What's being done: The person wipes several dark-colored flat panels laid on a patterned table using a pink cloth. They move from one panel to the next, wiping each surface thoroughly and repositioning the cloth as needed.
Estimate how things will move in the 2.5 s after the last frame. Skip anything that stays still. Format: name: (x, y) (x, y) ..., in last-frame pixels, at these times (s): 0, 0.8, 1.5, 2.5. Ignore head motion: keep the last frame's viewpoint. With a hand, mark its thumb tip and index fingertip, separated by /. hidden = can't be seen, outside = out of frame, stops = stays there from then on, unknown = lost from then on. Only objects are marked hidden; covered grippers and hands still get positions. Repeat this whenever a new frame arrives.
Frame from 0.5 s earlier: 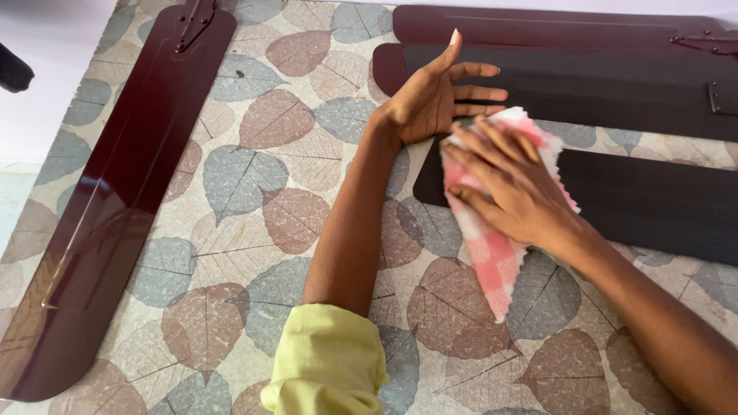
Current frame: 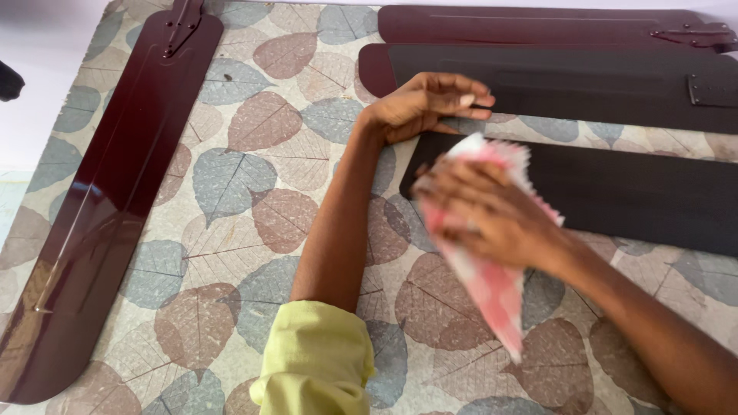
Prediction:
pink and white checked cloth: (489, 231) (510, 197) (496, 207) (524, 196)
left hand: (466, 104)/(483, 90) (429, 172)/(416, 130) stops
right hand: (438, 228)/(426, 181) (459, 176)/(456, 133) (447, 196)/(435, 158) (478, 182)/(464, 139)

